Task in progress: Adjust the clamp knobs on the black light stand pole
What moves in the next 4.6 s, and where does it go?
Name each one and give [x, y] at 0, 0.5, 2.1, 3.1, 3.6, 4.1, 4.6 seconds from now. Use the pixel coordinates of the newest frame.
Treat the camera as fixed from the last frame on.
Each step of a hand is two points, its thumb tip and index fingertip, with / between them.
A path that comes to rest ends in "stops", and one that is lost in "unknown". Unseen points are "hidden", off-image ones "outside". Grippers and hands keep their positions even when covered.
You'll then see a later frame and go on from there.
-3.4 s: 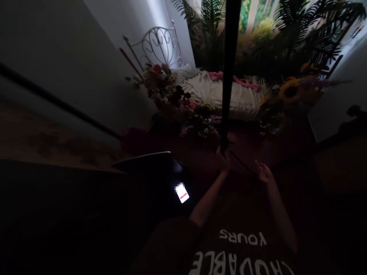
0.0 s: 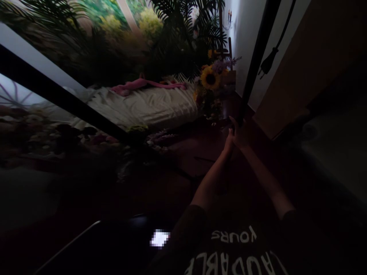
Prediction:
black light stand pole: [103, 125] [103, 125] [105, 127] [85, 132] [86, 127] [89, 124] [95, 126]
black light stand pole: [246, 95] [245, 98] [245, 109] stops
left hand: [238, 135]/[236, 129] [239, 135]/[237, 130] [163, 158]/[164, 156] unknown
right hand: [231, 131]/[230, 120] [243, 142]/[243, 134] [187, 155]/[189, 161] [170, 154]/[169, 150] [141, 152]/[154, 154] [110, 136]/[127, 139] [172, 160]/[173, 155]

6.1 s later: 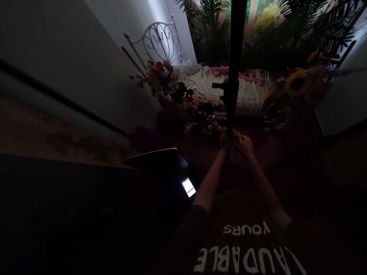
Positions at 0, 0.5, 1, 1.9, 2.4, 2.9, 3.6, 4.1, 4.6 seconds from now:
black light stand pole: [347, 134] [347, 134] [366, 119] outside outside outside [366, 113] outside outside
left hand: [232, 130]/[230, 131] [232, 152]/[226, 145] [291, 155]/[288, 148] [303, 154]/[303, 150] [303, 154]/[303, 150] [303, 154]/[304, 151] [304, 155]/[304, 151] [298, 156]/[298, 151] [223, 146]/[224, 145]
right hand: [237, 132]/[237, 141] [258, 163]/[258, 165] [312, 162]/[305, 163] [305, 148]/[307, 147] [356, 123]/[353, 119] [309, 163]/[313, 158] [311, 157]/[305, 164] [288, 161]/[293, 167] [265, 160]/[268, 161]

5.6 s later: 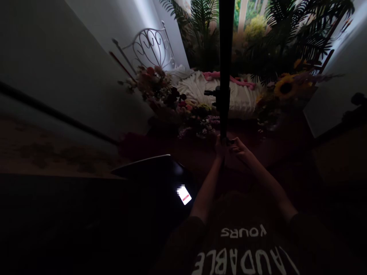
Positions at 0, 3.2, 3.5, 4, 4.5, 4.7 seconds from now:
black light stand pole: [224, 96] [225, 104] [224, 99] stops
black light stand pole: [351, 122] [351, 122] [351, 122] [350, 114] [345, 113] [344, 114]
left hand: [223, 137]/[224, 136] [224, 140]/[222, 137] [232, 157]/[226, 153] [291, 155]/[291, 148] [297, 152]/[297, 148] [296, 153]/[296, 148]
right hand: [232, 139]/[234, 144] [238, 145]/[238, 143] [267, 162]/[270, 160] unknown

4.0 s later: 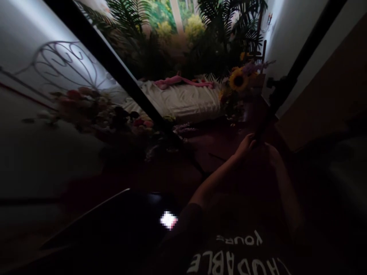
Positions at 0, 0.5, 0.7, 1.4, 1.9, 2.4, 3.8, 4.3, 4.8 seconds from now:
black light stand pole: [149, 109] [149, 109] [149, 109] [149, 109] [149, 109] [149, 109] [149, 109] [149, 109] [155, 114]
black light stand pole: [280, 94] [297, 89] [298, 89] [291, 95] [293, 98] [285, 106] [276, 108] stops
left hand: [254, 141]/[253, 135] [258, 137]/[258, 133] [258, 138]/[257, 133] [258, 138]/[257, 133] [263, 136]/[256, 132] [261, 139]/[256, 128] [260, 139]/[255, 132] unknown

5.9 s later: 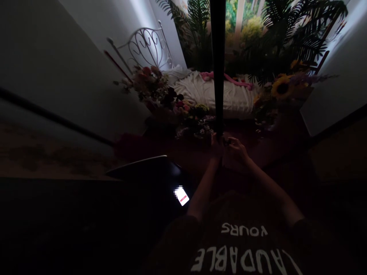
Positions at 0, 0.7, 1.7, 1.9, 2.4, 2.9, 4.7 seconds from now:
black light stand pole: [338, 126] [338, 126] [338, 126] [338, 126] [338, 126] [338, 126] [344, 115]
left hand: [220, 137]/[218, 134] [220, 117]/[221, 117] [220, 123]/[221, 124] [220, 124]/[222, 125] [221, 144]/[218, 140] [256, 148]/[254, 147] [291, 155]/[291, 150]
right hand: [227, 149]/[226, 149] [226, 146]/[227, 139] [227, 140]/[227, 148] [227, 140]/[229, 147] [244, 149]/[246, 152] [293, 176]/[289, 176] unknown

